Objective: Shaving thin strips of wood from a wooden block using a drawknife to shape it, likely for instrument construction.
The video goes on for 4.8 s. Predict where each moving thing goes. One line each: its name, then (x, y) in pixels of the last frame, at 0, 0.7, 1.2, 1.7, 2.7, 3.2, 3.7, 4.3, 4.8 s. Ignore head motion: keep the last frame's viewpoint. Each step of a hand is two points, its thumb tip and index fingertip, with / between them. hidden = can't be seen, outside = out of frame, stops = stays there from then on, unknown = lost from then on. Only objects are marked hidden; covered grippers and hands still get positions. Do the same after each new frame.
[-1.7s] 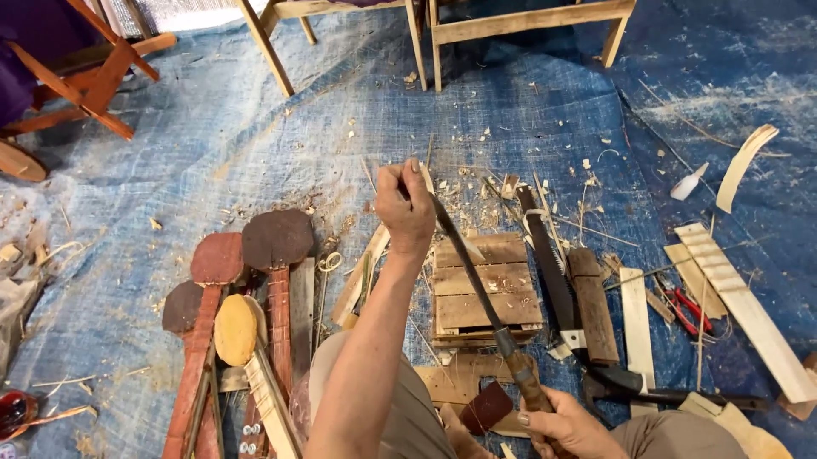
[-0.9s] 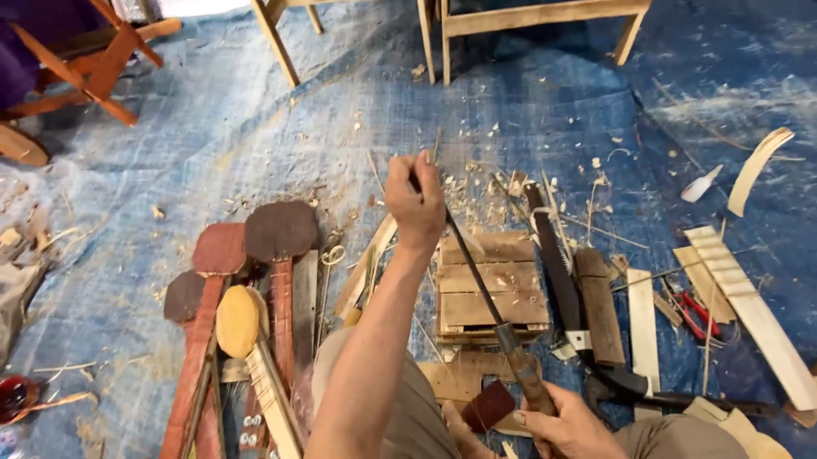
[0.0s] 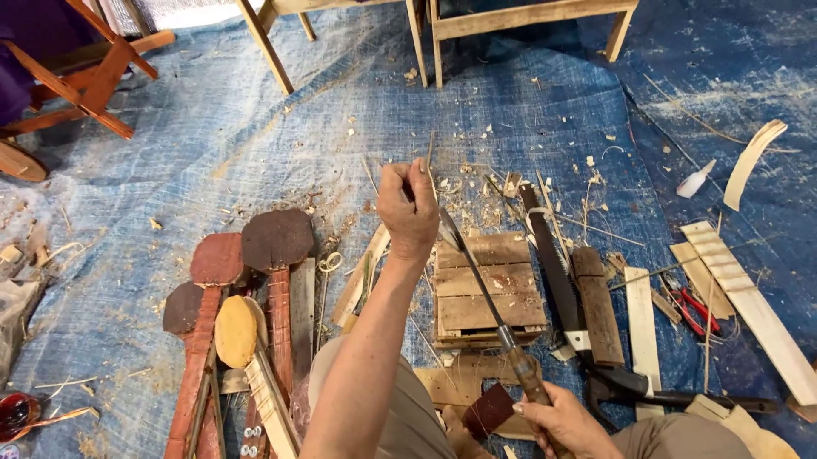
right hand: (519, 405)/(528, 409) (520, 428)/(526, 430) (522, 428)/(525, 429) (522, 425)/(527, 426) (526, 425)/(529, 425) (525, 425)/(531, 427) (521, 415)/(531, 421) stops

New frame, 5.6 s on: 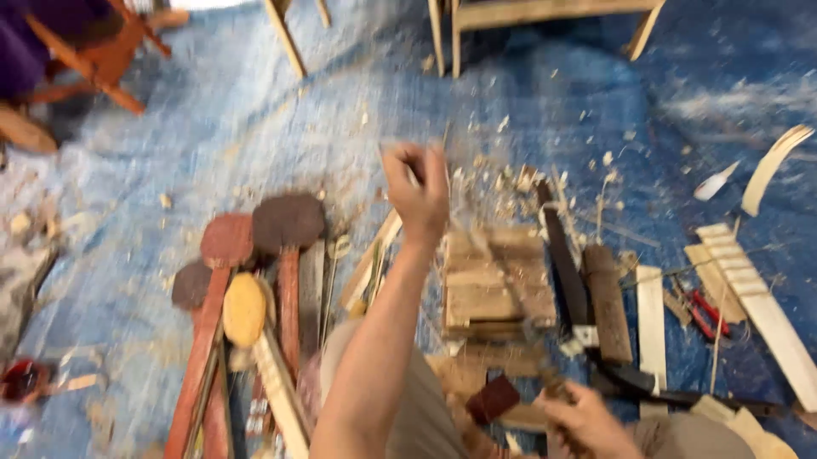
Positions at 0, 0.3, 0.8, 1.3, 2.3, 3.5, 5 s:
hooked knife with long wooden handle: (534, 342) (587, 324) (588, 356) (737, 350) (580, 339) (508, 318) (500, 318)
flat pale wood strip: (462, 223) (437, 213) (459, 248) (459, 242) (462, 200) stops
left hand: (430, 146)/(421, 158) (316, 122)/(330, 135) (300, 138)/(320, 142) (303, 122)/(324, 126) (407, 134)/(415, 138) (411, 127)/(415, 137) (424, 124)/(422, 139)
right hand: (540, 400)/(543, 401) (587, 391)/(586, 379) (599, 394)/(605, 375) (583, 388)/(551, 318) (576, 403)/(580, 402) (516, 386)/(521, 388) (516, 393)/(520, 395)

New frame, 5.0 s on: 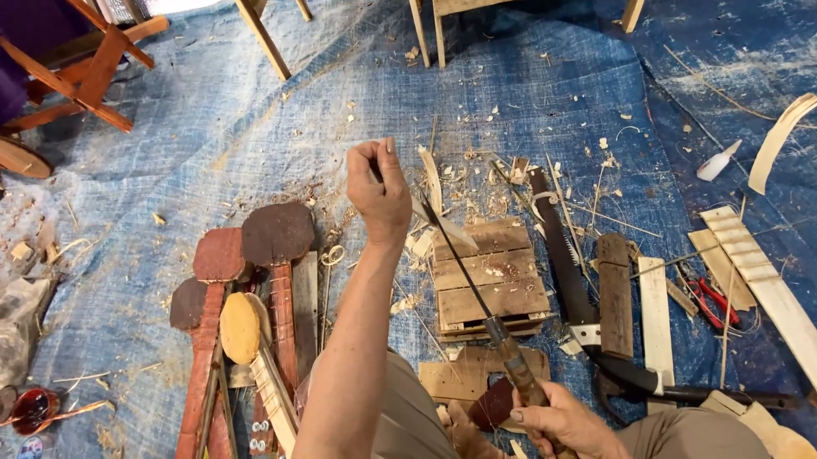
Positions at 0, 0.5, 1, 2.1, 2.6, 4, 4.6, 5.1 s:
hooked knife with long wooden handle: (495, 330) (500, 322) (506, 323) (504, 322) (510, 322) (507, 332) (500, 342) (506, 334)
left hand: (389, 144)/(389, 158) (389, 143)/(389, 156) (392, 145)/(392, 157) (404, 152)/(403, 165) (405, 150)/(405, 164) (422, 154)/(418, 165) (396, 142)/(394, 157) (405, 149)/(403, 165)
right hand: (516, 408)/(522, 409) (514, 398)/(523, 397) (518, 390)/(525, 391) (515, 392)/(519, 386) (518, 386)/(525, 387) (515, 400)/(524, 400) (512, 421)/(514, 411) (514, 403)/(523, 403)

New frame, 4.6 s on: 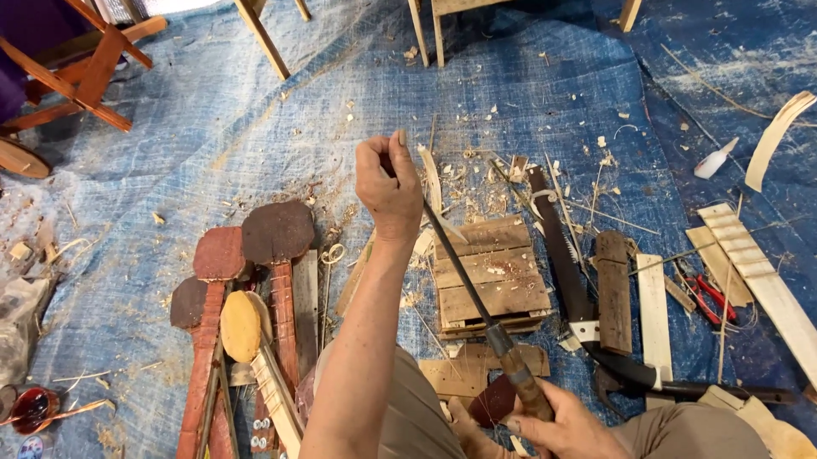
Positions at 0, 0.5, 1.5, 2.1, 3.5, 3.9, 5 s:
hooked knife with long wooden handle: (499, 338) (505, 330) (520, 321) (508, 325) (508, 324) (507, 326) (503, 320)
left hand: (399, 136)/(397, 151) (408, 144)/(406, 159) (422, 156)/(396, 138) (409, 154)/(406, 156) stops
right hand: (512, 415)/(513, 406) (513, 398)/(522, 398) (526, 384)/(534, 386) (515, 393)/(523, 390) (520, 390)/(521, 375) (522, 405)/(522, 395) (515, 398)/(518, 388)

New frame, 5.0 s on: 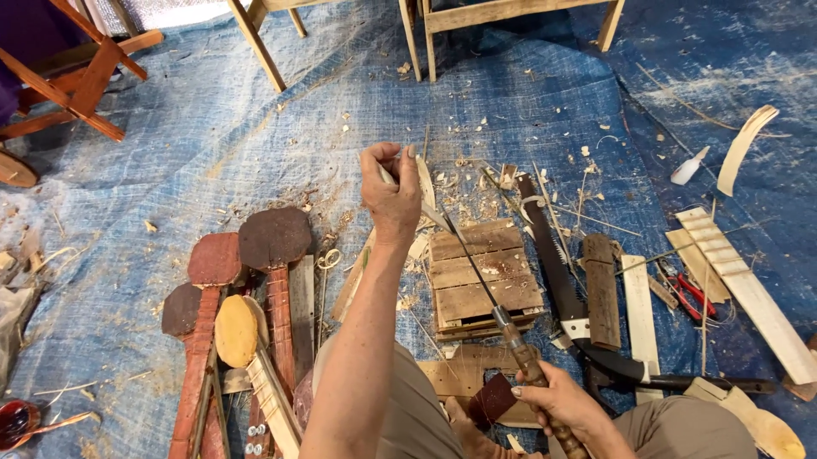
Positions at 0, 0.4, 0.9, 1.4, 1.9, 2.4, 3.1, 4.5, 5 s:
hooked knife with long wooden handle: (502, 316) (525, 313) (528, 325) (529, 328) (533, 330) (533, 334) stops
flat pale wood strip: (428, 210) (425, 207) (409, 205) (341, 241) (376, 342) (408, 306) stops
second pale wood strip: hidden hidden hidden (353, 350) (353, 350) (353, 350) (353, 350) (361, 358) (362, 366)
left hand: (410, 152)/(397, 152) (406, 151)/(393, 144) (376, 166)/(371, 155) (267, 262)/(267, 250) (329, 406)/(344, 392) (380, 418)/(398, 428) (371, 419)/(359, 414) (363, 421)/(347, 422) (352, 430)/(347, 439)
right hand: (517, 392)/(519, 382) (540, 389)/(555, 378) (545, 396)/(560, 384) (540, 392)/(556, 381) (540, 390)/(557, 375) (537, 389)/(552, 377) (542, 389)/(557, 376) (539, 386)/(553, 371) (540, 390)/(550, 372)

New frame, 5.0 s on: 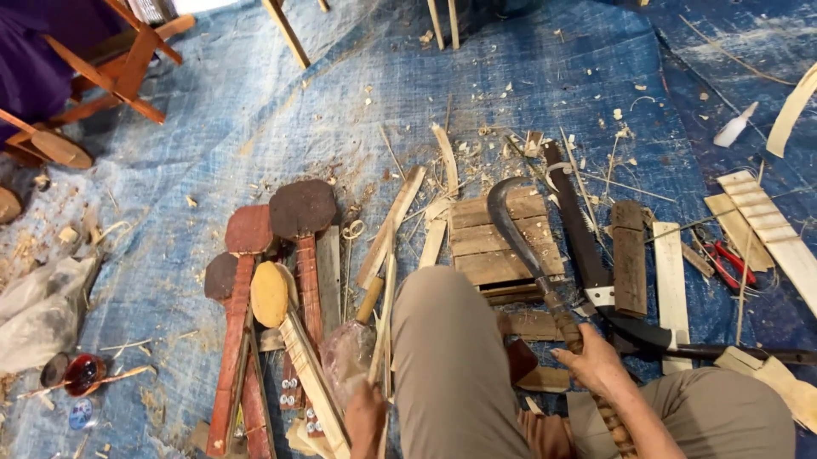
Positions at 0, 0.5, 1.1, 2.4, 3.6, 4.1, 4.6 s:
hooked knife with long wooden handle: (555, 303) (553, 304) (555, 304) (519, 292) stops
second pale wood strip: (382, 321) (313, 260) (425, 181) (464, 170) (454, 171) stops
left hand: (376, 389)/(371, 397) (277, 275)/(271, 263) (377, 122)/(382, 133) (423, 121)/(428, 129) (413, 124)/(421, 128) (428, 127)/(435, 133) (424, 128)/(429, 131)
right hand: (556, 355)/(569, 339) (556, 353)/(565, 352) (562, 356)/(573, 343) (535, 359)/(539, 357) (536, 352)/(543, 352) (535, 355)/(536, 353) (535, 354)/(537, 354)

